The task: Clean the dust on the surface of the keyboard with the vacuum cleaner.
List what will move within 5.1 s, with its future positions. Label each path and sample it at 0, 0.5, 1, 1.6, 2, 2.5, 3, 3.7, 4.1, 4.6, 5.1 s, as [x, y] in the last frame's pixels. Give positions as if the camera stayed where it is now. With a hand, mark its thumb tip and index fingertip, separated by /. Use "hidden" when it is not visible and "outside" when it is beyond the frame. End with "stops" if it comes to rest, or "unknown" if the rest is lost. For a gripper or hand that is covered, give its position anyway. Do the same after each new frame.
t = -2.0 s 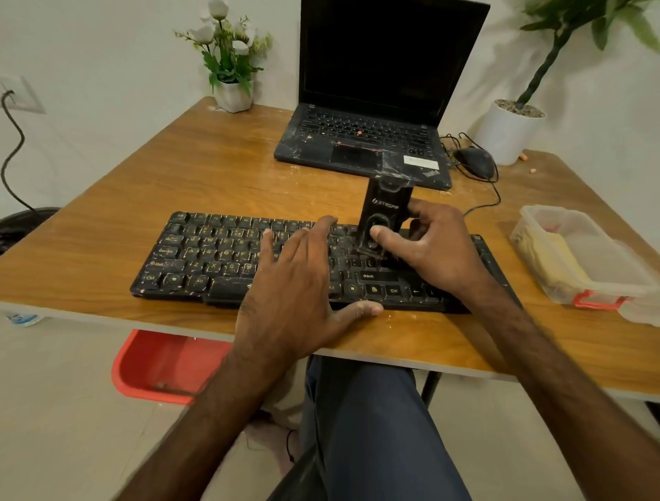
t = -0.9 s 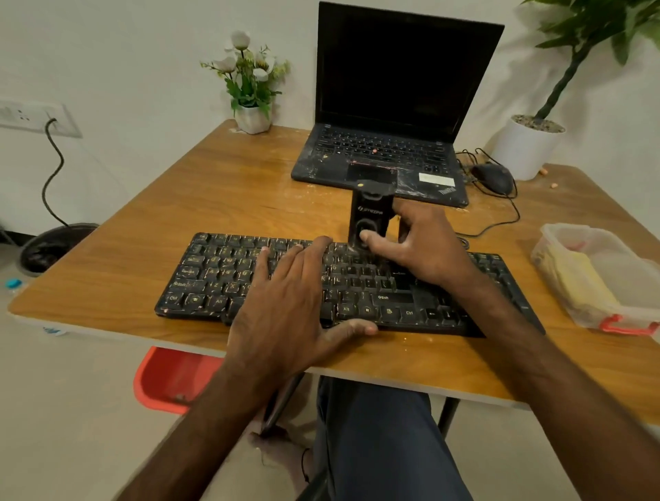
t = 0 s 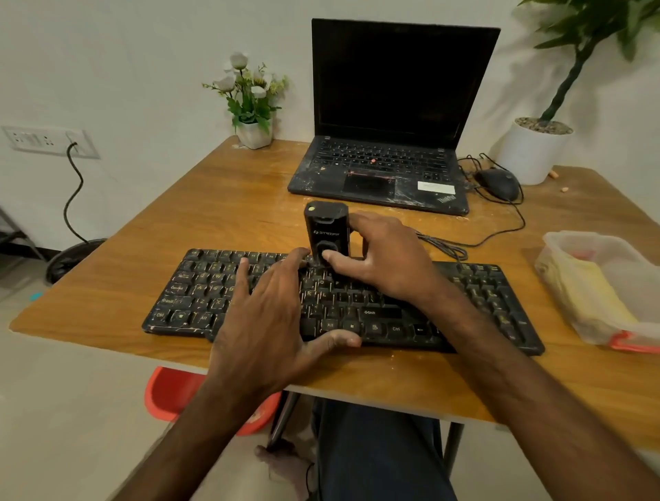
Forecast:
black handheld keyboard cleaner: [328, 237] [326, 234] [320, 234] [321, 231] [395, 240] [400, 239] [365, 234] [389, 234] [338, 232] [352, 250] [342, 239]
left hand: [363, 333]/[306, 253] [363, 331]/[306, 252] [365, 342]/[307, 253] [365, 351]/[306, 253] stops
right hand: [324, 253]/[333, 221] [322, 253]/[329, 223] [317, 252]/[324, 222] [319, 249]/[325, 218] [389, 259]/[393, 222] [396, 258]/[401, 222] [362, 255]/[367, 222] [384, 255]/[389, 223] [334, 251]/[341, 218] [348, 267]/[355, 232] [334, 256]/[348, 223]

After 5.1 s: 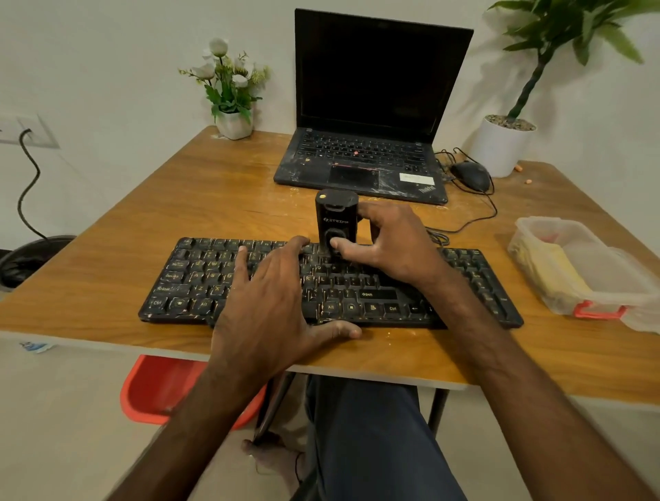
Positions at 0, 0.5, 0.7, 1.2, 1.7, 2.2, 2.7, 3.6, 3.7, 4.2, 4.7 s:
black handheld keyboard cleaner: [337, 224] [334, 233] [337, 229] [370, 248] [335, 300] [339, 267] [332, 283] [377, 243] [367, 271] [408, 262] [330, 241]
right hand: [331, 240]/[341, 209] [331, 249]/[337, 224] [333, 247]/[339, 219] [362, 265]/[367, 230] [333, 324]/[335, 285] [333, 283]/[336, 249] [331, 301]/[325, 263] [368, 264]/[374, 227] [361, 294]/[363, 260] [397, 285]/[402, 250] [325, 260]/[328, 225]

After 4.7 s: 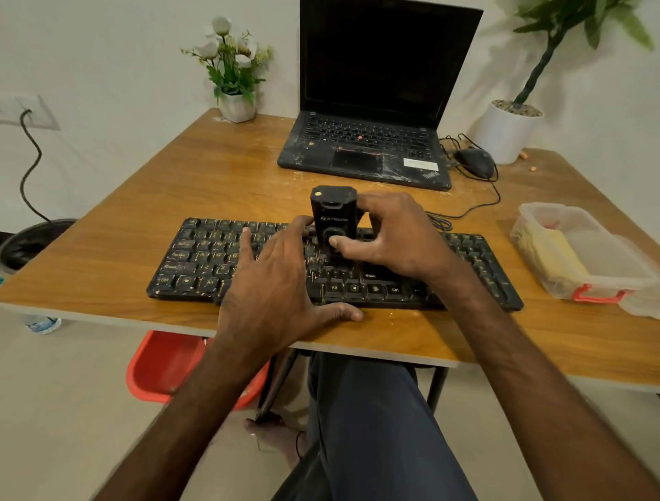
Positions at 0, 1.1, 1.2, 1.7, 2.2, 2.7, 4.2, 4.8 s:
black handheld keyboard cleaner: [335, 222] [346, 225] [354, 218] [332, 250] [335, 246] [336, 232] [356, 186] [328, 183]
black desktop keyboard: [334, 263] [332, 265] [333, 265] [333, 264] [333, 263] [333, 264] [335, 262] [343, 236]
left hand: [366, 312]/[306, 215] [365, 318]/[303, 203] [366, 318]/[304, 202] [365, 315]/[307, 207] [366, 315]/[306, 209] [367, 310]/[305, 207] [334, 272]/[286, 204] [295, 227]/[276, 189]
right hand: [330, 241]/[333, 207] [338, 234]/[339, 219] [344, 227]/[346, 215] [324, 269]/[323, 234] [328, 263]/[328, 226] [331, 250]/[329, 212] [346, 201]/[358, 179] [323, 197]/[324, 172]

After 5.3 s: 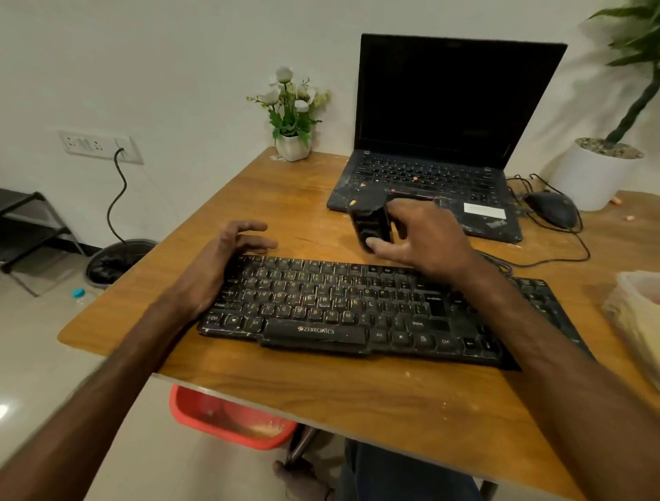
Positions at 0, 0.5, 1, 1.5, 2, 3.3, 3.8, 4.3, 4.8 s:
black handheld keyboard cleaner: [371, 225] [358, 237] [375, 227] [354, 244] [371, 230] [349, 236] [340, 238] [359, 239] [343, 230]
left hand: [234, 225]/[268, 229] [232, 224]/[275, 237] [234, 226]/[277, 238] [237, 228]/[279, 239] [236, 227]/[281, 238] [233, 226]/[278, 238] [235, 230]/[273, 232] stops
right hand: [367, 239]/[377, 213] [354, 255]/[356, 228] [370, 241]/[377, 208] [350, 260]/[354, 227] [364, 248]/[371, 215] [343, 253]/[354, 227] [339, 253]/[344, 227] [357, 256]/[359, 228] [339, 245]/[347, 218]

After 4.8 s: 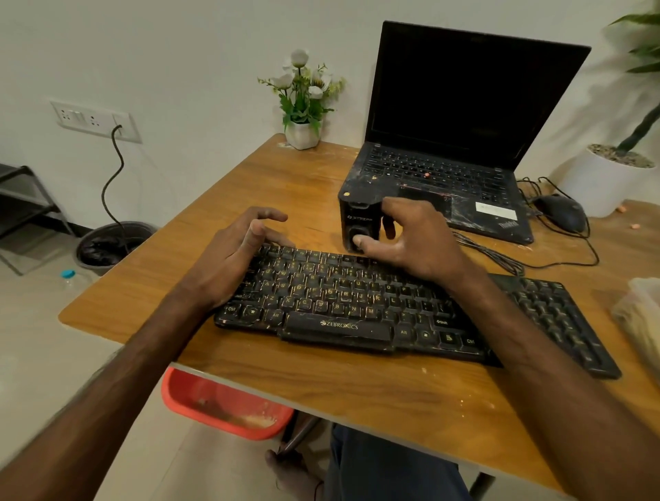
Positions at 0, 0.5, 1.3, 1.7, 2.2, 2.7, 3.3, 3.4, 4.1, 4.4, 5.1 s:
black handheld keyboard cleaner: [361, 222] [357, 230] [359, 229] [358, 226] [349, 225] [345, 229] [354, 226] [350, 228] [374, 236] [394, 233] [402, 258]
black desktop keyboard: [411, 307] [411, 304] [419, 309] [422, 309] [420, 319] stops
left hand: [258, 215]/[288, 222] [259, 216]/[289, 223] [271, 221]/[291, 223] [275, 223]/[293, 222] stops
right hand: [357, 237]/[365, 210] [352, 246]/[355, 217] [355, 244]/[359, 216] [354, 243]/[359, 217] [344, 243]/[352, 215] [342, 246]/[351, 219] [347, 238]/[349, 222] [342, 241]/[345, 223] [368, 254]/[370, 218] [387, 250]/[392, 213] [398, 277]/[400, 236]

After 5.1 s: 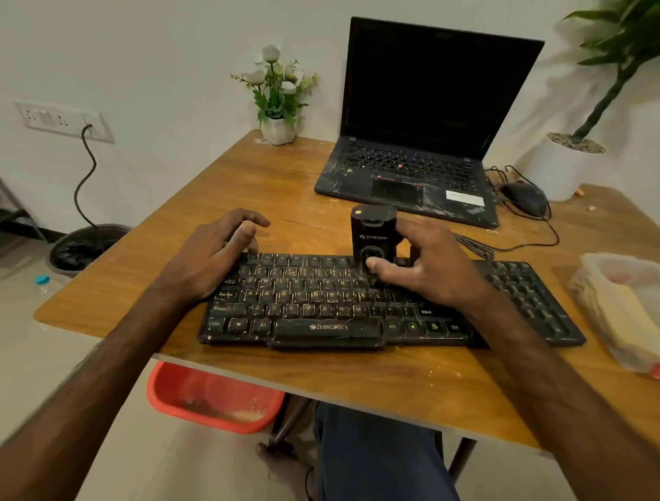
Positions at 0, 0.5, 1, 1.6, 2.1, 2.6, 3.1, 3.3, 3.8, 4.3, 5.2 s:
black handheld keyboard cleaner: [373, 243] [372, 248] [370, 260] [372, 264] [379, 255] [378, 264] [377, 236] [377, 270] [376, 255] [381, 231] [372, 304]
right hand: [370, 261]/[371, 222] [368, 264]/[367, 226] [365, 279]/[361, 237] [365, 282]/[360, 235] [369, 274]/[369, 231] [373, 284]/[371, 248] [367, 254]/[371, 216] [374, 286]/[370, 245] [369, 273]/[370, 239] [371, 248]/[377, 211] [360, 327]/[368, 277]

